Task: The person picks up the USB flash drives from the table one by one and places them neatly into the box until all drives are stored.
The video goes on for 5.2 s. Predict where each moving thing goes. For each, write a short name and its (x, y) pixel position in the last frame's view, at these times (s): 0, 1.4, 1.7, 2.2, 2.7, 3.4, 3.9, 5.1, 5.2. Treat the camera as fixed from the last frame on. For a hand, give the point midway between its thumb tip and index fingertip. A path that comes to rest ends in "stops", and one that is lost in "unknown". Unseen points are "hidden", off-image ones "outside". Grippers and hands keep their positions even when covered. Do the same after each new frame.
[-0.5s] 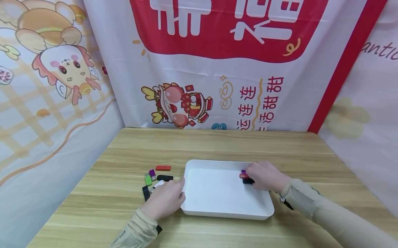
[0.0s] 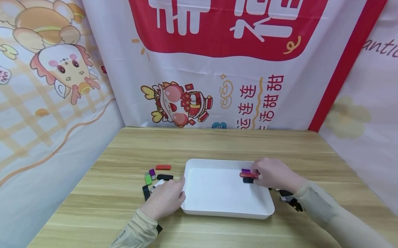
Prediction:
right hand: (252, 180) (299, 183) (304, 184) (307, 184) (307, 186) (307, 189) stops

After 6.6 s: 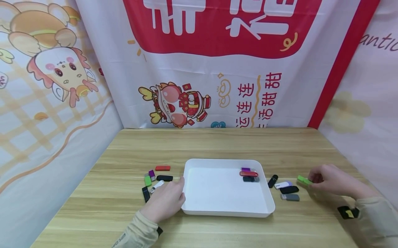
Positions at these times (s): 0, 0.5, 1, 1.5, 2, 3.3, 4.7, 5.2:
green USB flash drive: (305, 180) (305, 179) (299, 174) (277, 174) (258, 177) (251, 183) stops
right hand: (305, 185) (304, 184) (299, 179) (278, 178) (258, 180) (252, 184) (257, 183) (284, 184)

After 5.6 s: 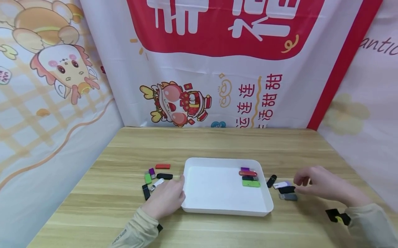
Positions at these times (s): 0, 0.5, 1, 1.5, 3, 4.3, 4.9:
right hand: (291, 188) (290, 192) (290, 193) (289, 193) (288, 199) (288, 198) (289, 193)

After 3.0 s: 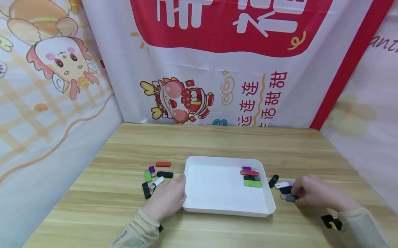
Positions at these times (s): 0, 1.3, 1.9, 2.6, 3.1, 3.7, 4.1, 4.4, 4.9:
gray USB flash drive: (289, 197) (288, 196) (291, 192) (285, 181) (275, 177) (257, 182) (251, 185) (253, 186) (254, 190)
right hand: (291, 200) (291, 200) (292, 195) (286, 185) (275, 180) (257, 185) (253, 187) (253, 189) (256, 191)

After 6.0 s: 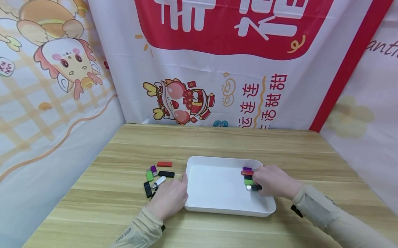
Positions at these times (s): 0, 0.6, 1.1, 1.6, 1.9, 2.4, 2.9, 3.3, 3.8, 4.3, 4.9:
black rounded USB flash drive: (289, 191) (289, 191) (289, 191) (289, 191) (289, 191) (289, 191) (290, 190) (289, 190) (289, 191) (285, 187) (281, 176)
right hand: (257, 188) (257, 189) (255, 182) (277, 178) (288, 186) (291, 189) (293, 190) (291, 190) (291, 191) (286, 188) (279, 180)

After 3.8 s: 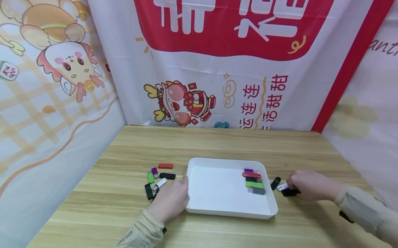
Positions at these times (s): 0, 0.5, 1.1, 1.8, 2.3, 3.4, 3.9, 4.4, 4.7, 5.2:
black rounded USB flash drive: (290, 192) (286, 188) (282, 177) (278, 179) (268, 180) (260, 186) (258, 192) (258, 196) stops
right hand: (293, 192) (287, 190) (281, 182) (277, 184) (265, 185) (258, 189) (258, 197) stops

